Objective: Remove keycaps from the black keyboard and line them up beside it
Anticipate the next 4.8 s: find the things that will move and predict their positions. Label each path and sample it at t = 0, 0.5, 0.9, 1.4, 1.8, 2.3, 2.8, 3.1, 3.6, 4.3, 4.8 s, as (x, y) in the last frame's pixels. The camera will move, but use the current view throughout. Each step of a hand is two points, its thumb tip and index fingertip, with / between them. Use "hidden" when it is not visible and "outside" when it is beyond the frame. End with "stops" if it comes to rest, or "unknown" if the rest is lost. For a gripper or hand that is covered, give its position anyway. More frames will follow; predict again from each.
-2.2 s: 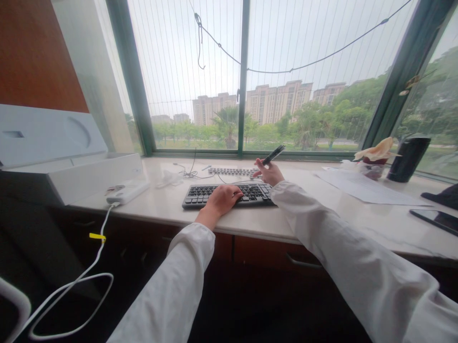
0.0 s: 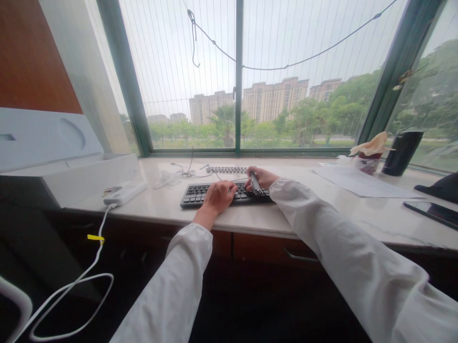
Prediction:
left hand: (237, 187)/(235, 191) (241, 195)/(238, 188) (240, 191)/(238, 187) (241, 190)/(239, 185) (239, 190)/(239, 185) (243, 192)/(235, 187) (244, 193)/(234, 189) (243, 189)/(233, 188) (242, 188)/(235, 183) stops
right hand: (246, 191)/(249, 177) (243, 190)/(246, 177) (241, 186)/(245, 176) stops

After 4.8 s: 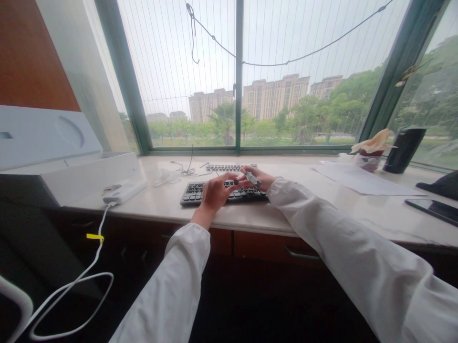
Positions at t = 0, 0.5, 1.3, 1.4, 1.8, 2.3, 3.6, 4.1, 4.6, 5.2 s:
grey and black handheld prying tool: (253, 179) (270, 162) (270, 159) (270, 160) (269, 160) (269, 159) (264, 162) (259, 173) (259, 172) (262, 168)
right hand: (241, 186)/(245, 175) (253, 156)/(257, 161) (253, 156)/(258, 164) (253, 157)/(257, 165) (252, 157)/(257, 165) (252, 157)/(256, 165) (247, 162)/(252, 168) (241, 183)/(246, 175) (241, 181)/(247, 173) (243, 170)/(251, 169)

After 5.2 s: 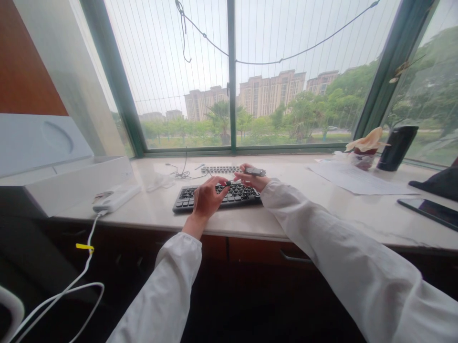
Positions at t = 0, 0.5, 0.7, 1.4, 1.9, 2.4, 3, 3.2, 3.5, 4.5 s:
grey and black handheld prying tool: (255, 171) (252, 178) (252, 180) (249, 183) (249, 184) (250, 180) (252, 174) (255, 171) (254, 169) (259, 168)
left hand: (228, 186)/(227, 183) (228, 184)/(224, 182) (226, 183)/(221, 183) (232, 191)/(222, 190) (230, 192)/(232, 187) (230, 192)/(229, 188) (229, 190)/(226, 187) (229, 191)/(226, 188) (230, 191)/(228, 189) (242, 171)/(240, 169)
right hand: (235, 174)/(244, 172) (233, 181)/(239, 177) (234, 180)/(241, 177) (231, 183)/(237, 181) (234, 185)/(237, 183) (234, 183)/(239, 179) (242, 170)/(247, 172) (251, 165)/(255, 169) (252, 164)/(256, 169) (263, 163)/(266, 170)

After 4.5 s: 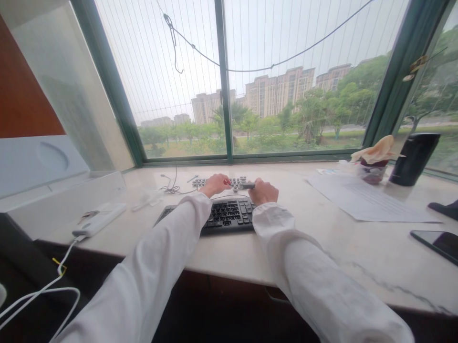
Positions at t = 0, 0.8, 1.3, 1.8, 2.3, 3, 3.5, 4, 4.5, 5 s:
grey and black handheld prying tool: (248, 186) (247, 187) (247, 188) (244, 189) (244, 184) (230, 193) (228, 191) (226, 189) (224, 190) (221, 192)
left hand: (231, 188)/(230, 185) (231, 190)/(230, 187) (229, 187)/(228, 184) (217, 187)/(216, 190) (205, 214)/(206, 215) (204, 213)/(205, 215) (206, 217)/(207, 216) (211, 226)/(211, 217) stops
right hand: (251, 181)/(256, 187) (250, 182)/(255, 188) (250, 183)/(255, 188) (244, 181)/(251, 187) (228, 184)/(232, 195) (211, 200)/(215, 201) unknown

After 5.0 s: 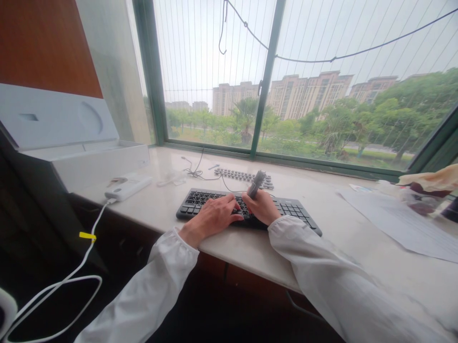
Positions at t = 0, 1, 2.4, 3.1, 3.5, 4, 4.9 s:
grey and black handheld prying tool: (255, 185) (249, 182) (248, 183) (249, 183) (244, 183) (245, 186) (240, 190)
right hand: (245, 196)/(250, 207) (237, 193)/(242, 203) (240, 193)/(242, 204) (242, 194)/(244, 204) (237, 195)/(238, 203) (237, 195)/(238, 201) (235, 196)/(235, 196)

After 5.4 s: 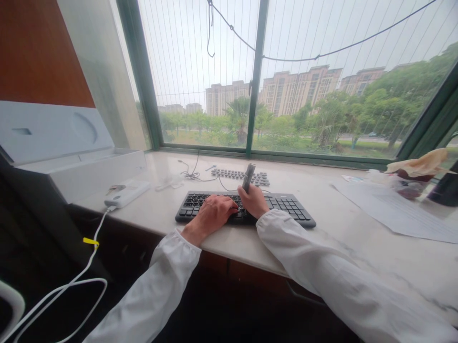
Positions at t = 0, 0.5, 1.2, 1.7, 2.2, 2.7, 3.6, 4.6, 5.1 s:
grey and black handheld prying tool: (248, 178) (243, 180) (244, 182) (240, 183) (237, 186) (235, 190) stops
right hand: (241, 187)/(244, 197) (236, 192)/(241, 201) (237, 192)/(239, 202) (233, 194)/(235, 201) (231, 195)/(232, 200) (229, 199)/(229, 199) stops

